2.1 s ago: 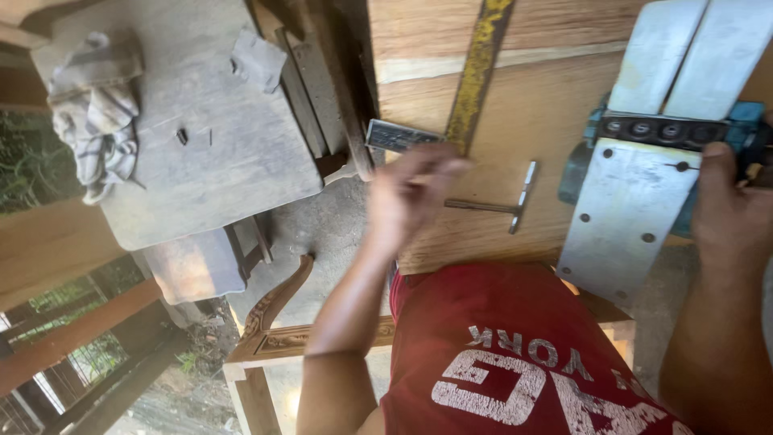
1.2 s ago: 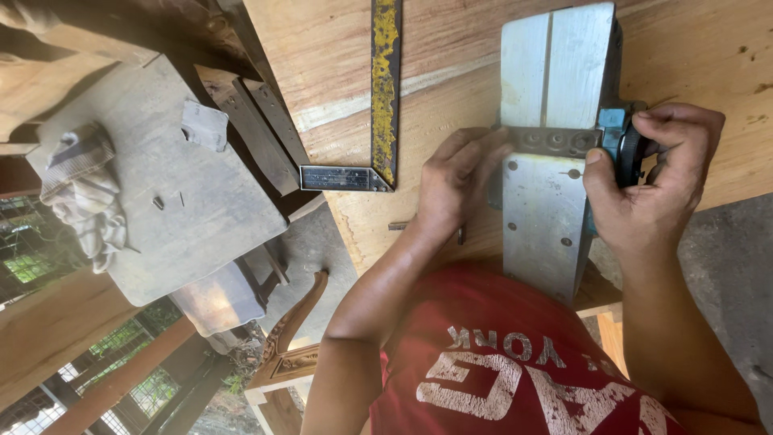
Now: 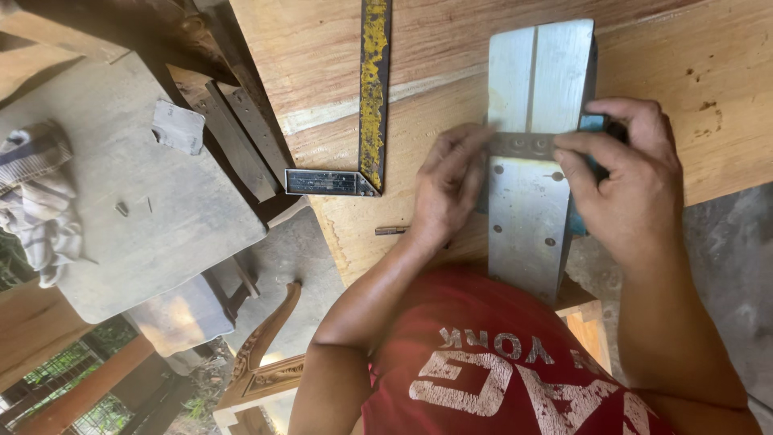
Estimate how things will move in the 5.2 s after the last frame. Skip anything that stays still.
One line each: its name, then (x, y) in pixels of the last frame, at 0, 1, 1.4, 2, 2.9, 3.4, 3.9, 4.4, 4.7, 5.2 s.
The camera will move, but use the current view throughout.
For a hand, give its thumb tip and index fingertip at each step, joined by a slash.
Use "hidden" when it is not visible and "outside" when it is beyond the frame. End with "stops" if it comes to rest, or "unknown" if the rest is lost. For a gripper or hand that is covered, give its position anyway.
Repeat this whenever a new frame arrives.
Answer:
teal electric planer with silver sole: (531, 173) (533, 177) (534, 177) (536, 178) (537, 176) (533, 173) (530, 178) (532, 180) (528, 174) (545, 218)
left hand: (480, 159)/(494, 136) (493, 157)/(496, 133) (502, 160)/(494, 143) (497, 158)/(497, 133) (492, 160)/(499, 133) (496, 161)/(502, 142) (499, 159)/(497, 150) (485, 164)/(486, 139) (515, 220)/(473, 166) (511, 301)/(510, 265)
right hand: (556, 158)/(565, 150) (556, 155)/(577, 150) (562, 156)/(572, 148) (564, 169)/(578, 147) (564, 163)/(568, 143) (567, 158)/(571, 146) (567, 161)/(570, 150) (562, 159)/(596, 164) (591, 157)/(607, 118) (589, 152)/(576, 149)

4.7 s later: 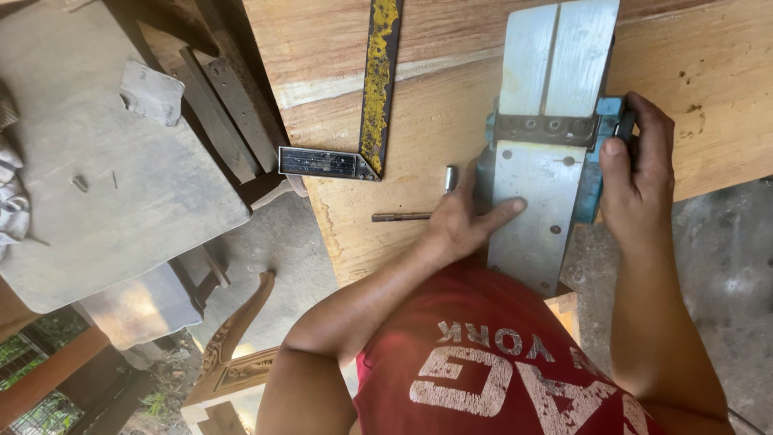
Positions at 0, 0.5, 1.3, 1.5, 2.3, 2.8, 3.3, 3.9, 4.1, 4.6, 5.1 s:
teal electric planer with silver sole: (540, 158) (556, 204) (560, 211) (552, 209) (601, 219) (613, 210) (567, 170) (525, 156) (519, 160) (519, 157) (516, 151)
left hand: (523, 206)/(479, 151) (518, 288)/(515, 252) (474, 237)/(470, 224) (488, 220)/(481, 203) (529, 291)/(524, 232) (531, 274)/(529, 234) (498, 228)/(479, 157) (468, 176)/(468, 142) (465, 154)/(459, 129) (465, 151)/(462, 120) (466, 147)/(460, 119)
right hand: (614, 139)/(628, 101) (609, 136)/(591, 134) (613, 148)/(609, 124) (602, 148)/(607, 133) (638, 138)/(611, 164) (634, 145)/(630, 188) (626, 103)/(603, 102) (598, 111)/(593, 82) (586, 114)/(589, 93) (577, 129)/(583, 108) (570, 118)/(575, 101)

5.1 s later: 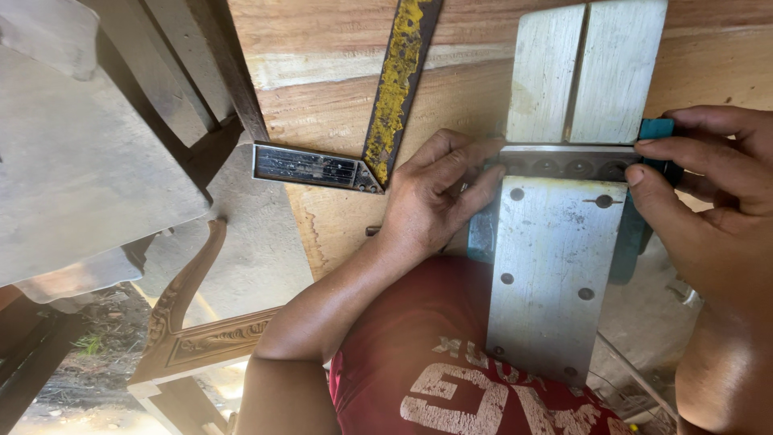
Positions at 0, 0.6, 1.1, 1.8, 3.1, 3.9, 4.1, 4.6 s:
right hand: (637, 168)/(649, 148) (629, 168)/(642, 144) (626, 161)/(641, 142) (626, 155)/(635, 145) (624, 166)/(644, 142) (633, 179)/(650, 157) (635, 187)/(650, 164) (627, 183)/(642, 161)

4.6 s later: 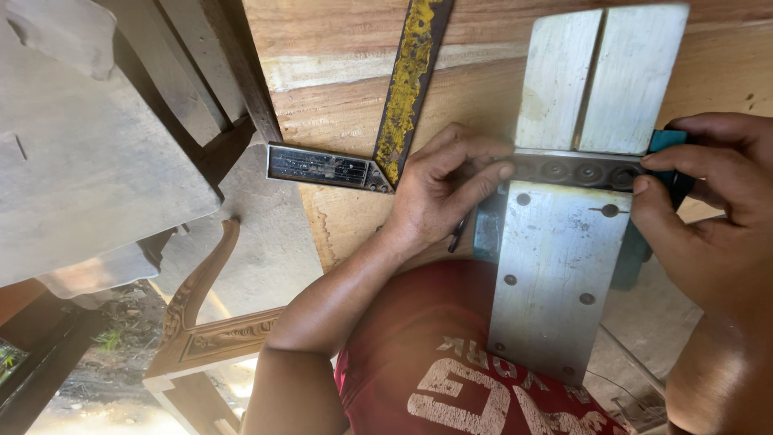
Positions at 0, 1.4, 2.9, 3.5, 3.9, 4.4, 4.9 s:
teal electric planer with silver sole: (568, 204) (591, 212) (573, 203) (560, 200) (563, 200) (566, 196) (572, 205)
left hand: (508, 174)/(510, 152) (640, 193)/(640, 171) (501, 168)/(501, 149) (490, 178)/(497, 151) (496, 174)/(504, 143) (497, 173)/(504, 144) (496, 186)/(483, 143)
right hand: (641, 181)/(657, 158) (660, 176)/(713, 137) (634, 185)/(655, 158) (632, 182)/(648, 164) (631, 182)/(663, 163) (651, 175)/(679, 144) (637, 204)/(687, 138)

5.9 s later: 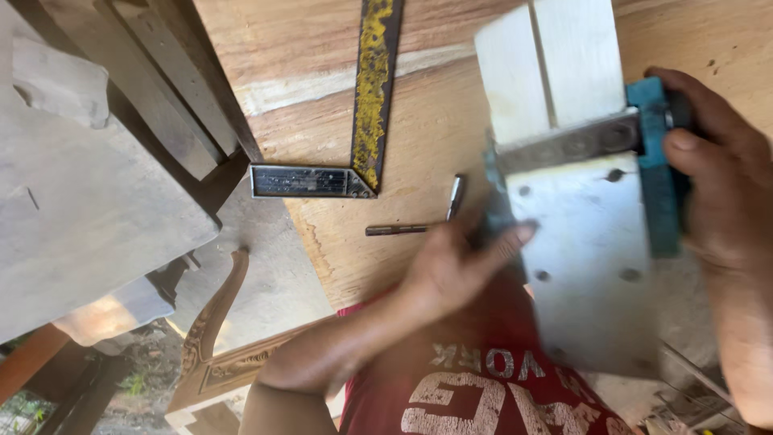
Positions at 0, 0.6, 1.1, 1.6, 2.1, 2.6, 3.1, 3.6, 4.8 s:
teal electric planer with silver sole: (575, 191) (532, 168) (525, 172) (521, 166) (522, 164) (524, 166) (526, 167) (530, 171) (551, 165)
left hand: (519, 236)/(493, 194) (472, 139)/(479, 114) (455, 141)/(468, 122) (455, 134)/(467, 114) (462, 130)/(470, 112) (467, 137)/(471, 117) (501, 156)/(503, 135) (514, 156)/(519, 124) (583, 168)/(586, 143)
right hand: (663, 142)/(655, 82) (599, 152)/(618, 132) (590, 159)/(600, 138) (585, 154)/(600, 131) (589, 147)/(605, 136) (587, 150)/(601, 141) (584, 153)/(601, 138) (585, 152)/(600, 139) (621, 155)/(647, 135)

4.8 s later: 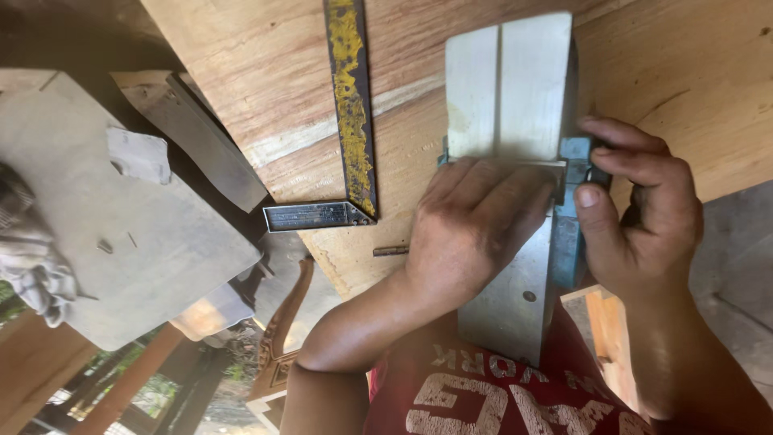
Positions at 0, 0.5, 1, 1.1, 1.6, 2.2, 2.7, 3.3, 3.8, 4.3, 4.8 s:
teal electric planer with silver sole: (510, 199) (531, 199) (538, 205) (536, 205) (497, 209) (487, 199) (505, 209) (502, 180) (494, 197) (501, 200) (502, 212)
metal T-handle socket wrench: (396, 250) (396, 250) (396, 250) (396, 250) (396, 250) (396, 250) (396, 250) (396, 250) (383, 282) (391, 324) (493, 236)
left hand: (546, 198)/(541, 175) (550, 193)/(547, 169) (548, 212)/(563, 184) (546, 205)/(557, 178) (450, 200)/(445, 182) (415, 203)/(408, 182) (539, 194)/(528, 179) (393, 261)/(385, 243) (383, 292)/(383, 259) (406, 315)/(384, 304) (492, 214)/(493, 240)
right hand: (580, 184)/(609, 160) (583, 184)/(604, 158) (589, 192)/(605, 166) (588, 194)/(602, 168) (590, 191)/(603, 165) (604, 186)/(616, 173) (581, 179)/(602, 164) (597, 170)/(607, 145) (583, 177)/(601, 158) (586, 180)/(602, 162) (561, 185)/(589, 175)

